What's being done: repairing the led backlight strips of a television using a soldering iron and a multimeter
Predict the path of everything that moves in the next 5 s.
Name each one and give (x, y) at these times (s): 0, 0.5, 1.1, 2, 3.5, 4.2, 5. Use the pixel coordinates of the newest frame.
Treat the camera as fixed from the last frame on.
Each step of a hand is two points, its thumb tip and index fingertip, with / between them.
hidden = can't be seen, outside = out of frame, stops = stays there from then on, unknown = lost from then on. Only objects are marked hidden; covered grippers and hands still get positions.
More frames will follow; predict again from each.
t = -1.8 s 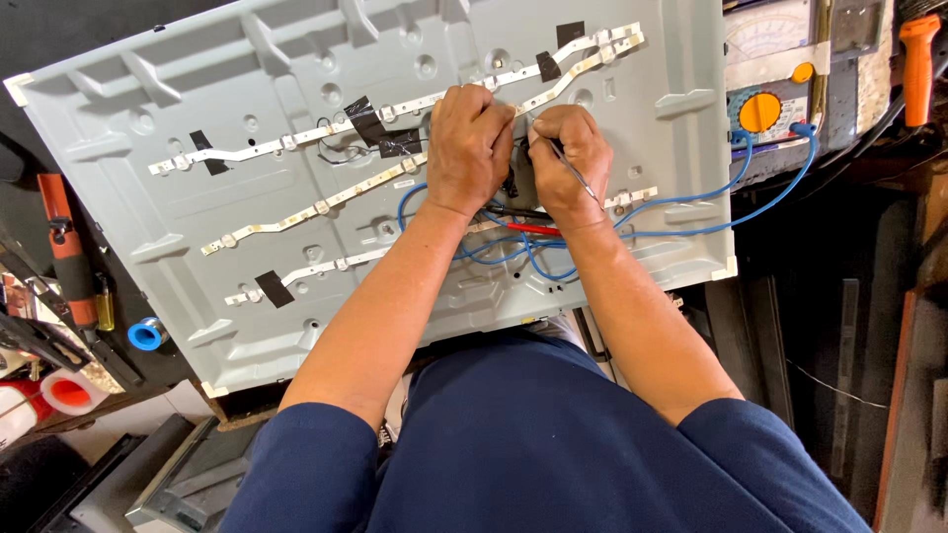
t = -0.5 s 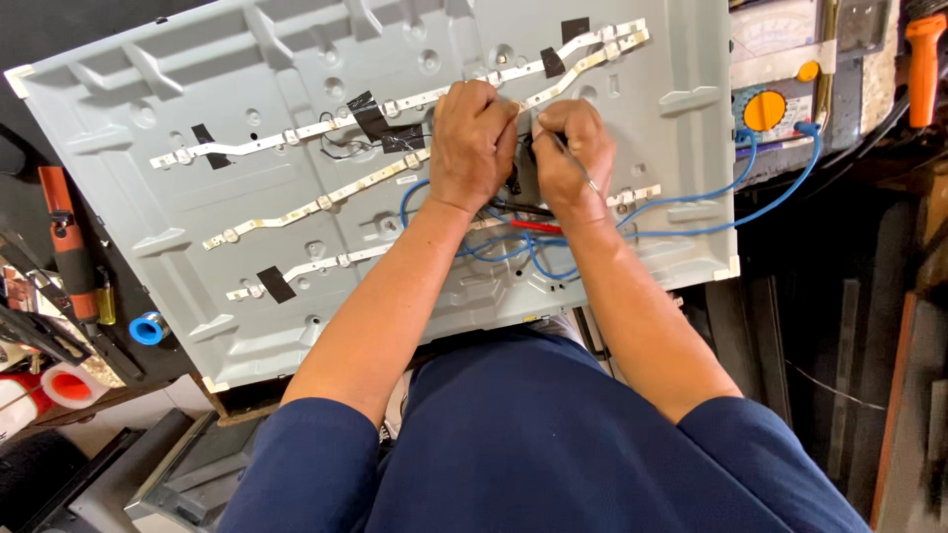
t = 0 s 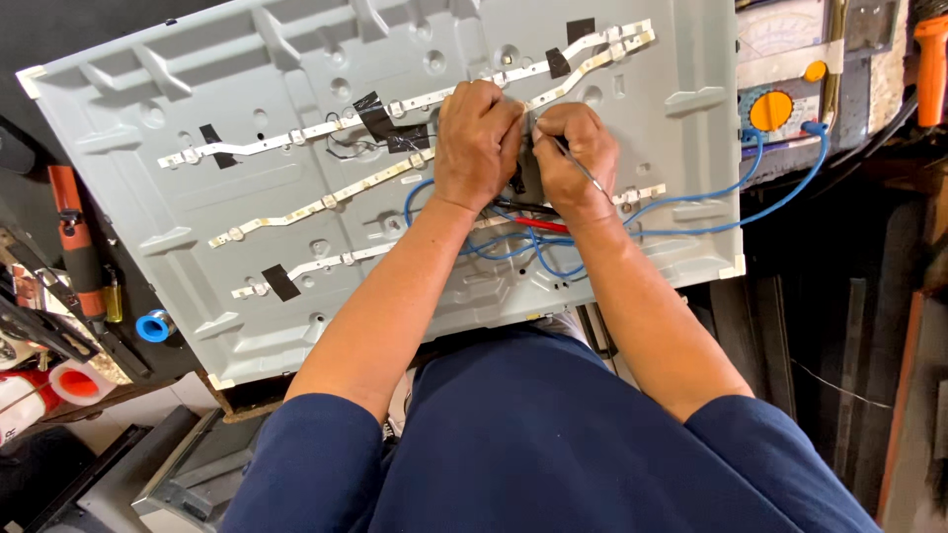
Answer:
red multimeter probe: (542, 225) (542, 225) (542, 225) (542, 225) (471, 154) (556, 255) (467, 178)
black multimeter probe: (530, 207) (530, 207) (530, 207) (530, 207) (607, 165) (589, 205) (609, 147)
left hand: (524, 110)/(516, 113) (521, 111)/(518, 116) (522, 114)/(517, 119) (499, 126)/(515, 112) (471, 182)/(469, 178) (585, 245)/(586, 224) (482, 168)/(476, 163)
right hand: (548, 138)/(543, 134) (548, 129)/(551, 127) (548, 134)/(549, 133) (712, 27)/(719, 29) (600, 173)/(587, 150) (573, 187)/(572, 174) (593, 132)/(581, 102)

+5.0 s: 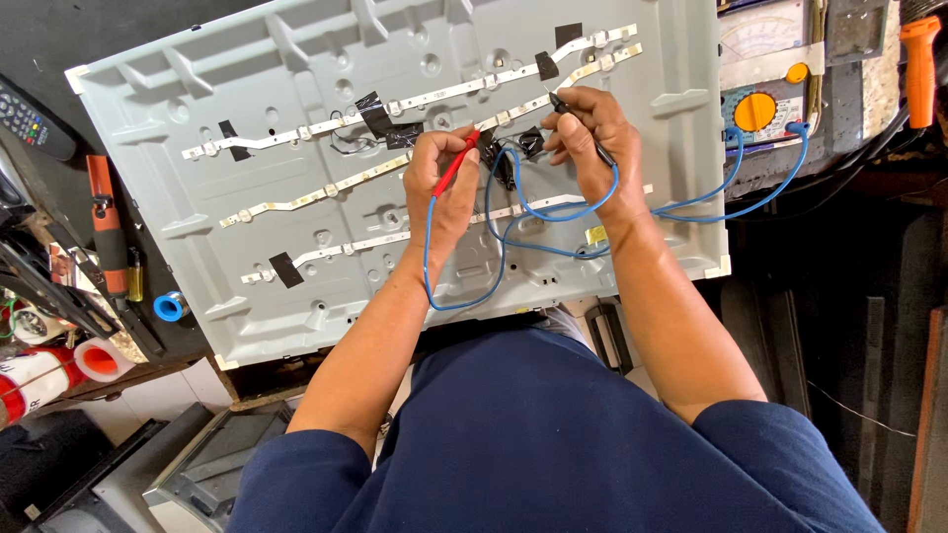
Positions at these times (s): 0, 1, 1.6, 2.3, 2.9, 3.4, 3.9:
black multimeter probe: (582, 130) (566, 132) stops
right hand: (570, 119)/(563, 95) (538, 131)/(537, 121) (539, 131)/(536, 121) (537, 129)/(534, 121) (536, 130)/(532, 122) (536, 128)/(533, 122) (535, 125)/(534, 114)

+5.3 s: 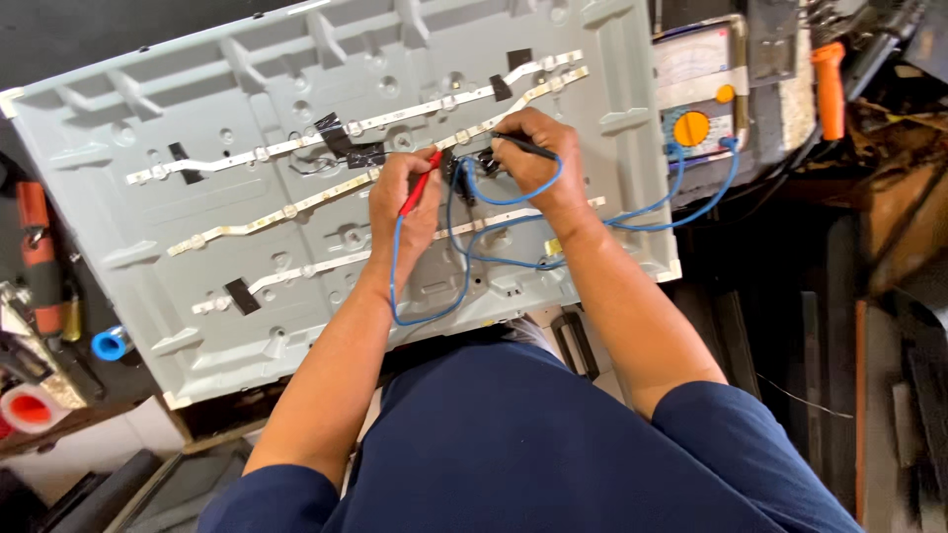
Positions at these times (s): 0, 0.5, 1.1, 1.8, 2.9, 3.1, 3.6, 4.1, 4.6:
red multimeter probe: (419, 184) (416, 182) (417, 184) (418, 182) (418, 183) (419, 182) (419, 182) (440, 211) (572, 261)
black multimeter probe: (526, 145) (521, 146) (518, 155) (519, 152) (523, 149) (522, 147) (516, 152) (534, 206) (595, 278)
left hand: (433, 169)/(425, 166) (433, 171)/(424, 167) (433, 170)/(424, 168) (434, 170)/(423, 168) (433, 169)/(423, 167) (434, 169)/(423, 168) (434, 168)/(424, 167) (458, 202)/(449, 190) (424, 171)/(416, 151)
right hand: (496, 140)/(498, 130) (495, 140)/(495, 131) (491, 143)/(492, 132) (493, 142)/(492, 133) (496, 139)/(494, 131) (496, 138)/(495, 130) (491, 141)/(490, 133) (494, 191)/(486, 166) (593, 273)/(591, 266)

